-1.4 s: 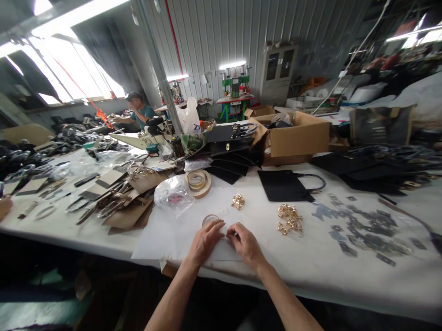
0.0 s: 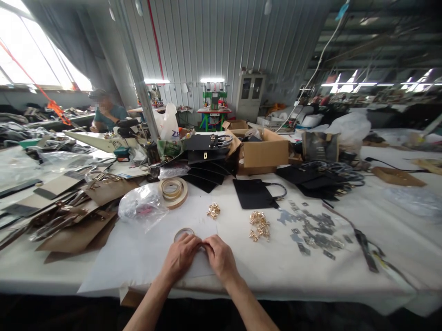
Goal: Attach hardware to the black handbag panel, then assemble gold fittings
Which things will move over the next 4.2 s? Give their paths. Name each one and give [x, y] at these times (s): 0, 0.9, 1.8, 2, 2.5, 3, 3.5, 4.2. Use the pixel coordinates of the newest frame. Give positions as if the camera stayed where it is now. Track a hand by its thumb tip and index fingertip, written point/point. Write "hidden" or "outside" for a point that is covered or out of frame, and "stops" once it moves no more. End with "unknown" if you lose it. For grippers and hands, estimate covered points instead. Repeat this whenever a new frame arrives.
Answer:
small thin tape roll: [184, 239] [184, 239] [183, 237] [168, 236] [166, 233] stops
small gold metal fitting: hidden hidden hidden hidden hidden [224, 226] [234, 234] [230, 234]
left hand: [200, 246]/[203, 246] [200, 246]/[202, 246] [195, 242]/[198, 242] [185, 237]/[191, 225] [215, 220]/[213, 215] [225, 229]/[228, 227] [235, 241]/[236, 239] [232, 241]/[234, 241]
right hand: [205, 245]/[201, 245] [205, 246]/[201, 245] [209, 249]/[208, 253] [228, 246]/[227, 248] [236, 243]/[235, 245] [239, 238]/[238, 238] [246, 232]/[244, 228] [234, 236]/[233, 233]

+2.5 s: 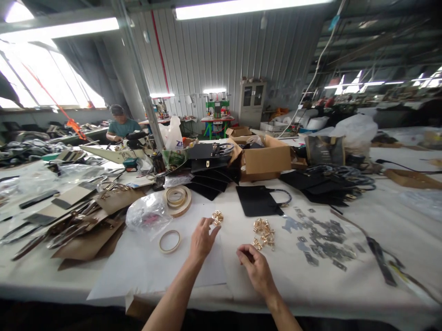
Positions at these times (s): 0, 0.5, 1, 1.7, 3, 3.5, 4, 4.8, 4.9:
small gold metal fitting: hidden [226, 233] [236, 242] [232, 242] [232, 245] [232, 243] [240, 247] stops
left hand: [218, 228]/[215, 223] [228, 237]/[230, 235] [237, 249]/[238, 247] [234, 249]/[236, 249] [237, 251]/[233, 247] [233, 248]/[231, 244] [235, 250]/[231, 237] [240, 252]/[243, 253] [240, 253]/[243, 255]
right hand: [238, 252]/[238, 253] [241, 246]/[241, 246] [248, 240]/[247, 236] [236, 244]/[235, 241] [235, 243]/[233, 243] [235, 245]/[234, 243] [244, 241]/[243, 244] [246, 242]/[242, 244] [246, 243]/[243, 248]

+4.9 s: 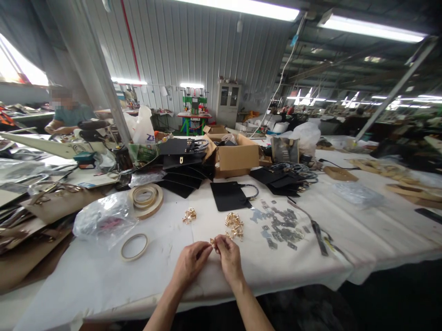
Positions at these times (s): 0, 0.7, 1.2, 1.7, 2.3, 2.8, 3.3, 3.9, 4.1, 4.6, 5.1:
small thin tape roll: [135, 246] [135, 246] [134, 250] [142, 241] [142, 254] [142, 255] [143, 255] [141, 252] stops
small gold metal fitting: hidden hidden hidden hidden hidden hidden hidden hidden hidden [181, 221] [190, 227]
left hand: [211, 249]/[214, 250] [201, 251]/[203, 239] [142, 255]/[146, 244] [146, 251]/[153, 242] [157, 259]/[165, 251] [158, 258]/[163, 255] [157, 257]/[162, 258] [156, 251]/[162, 245] [152, 250]/[157, 232] [183, 226]/[182, 217] [187, 228]/[187, 229]

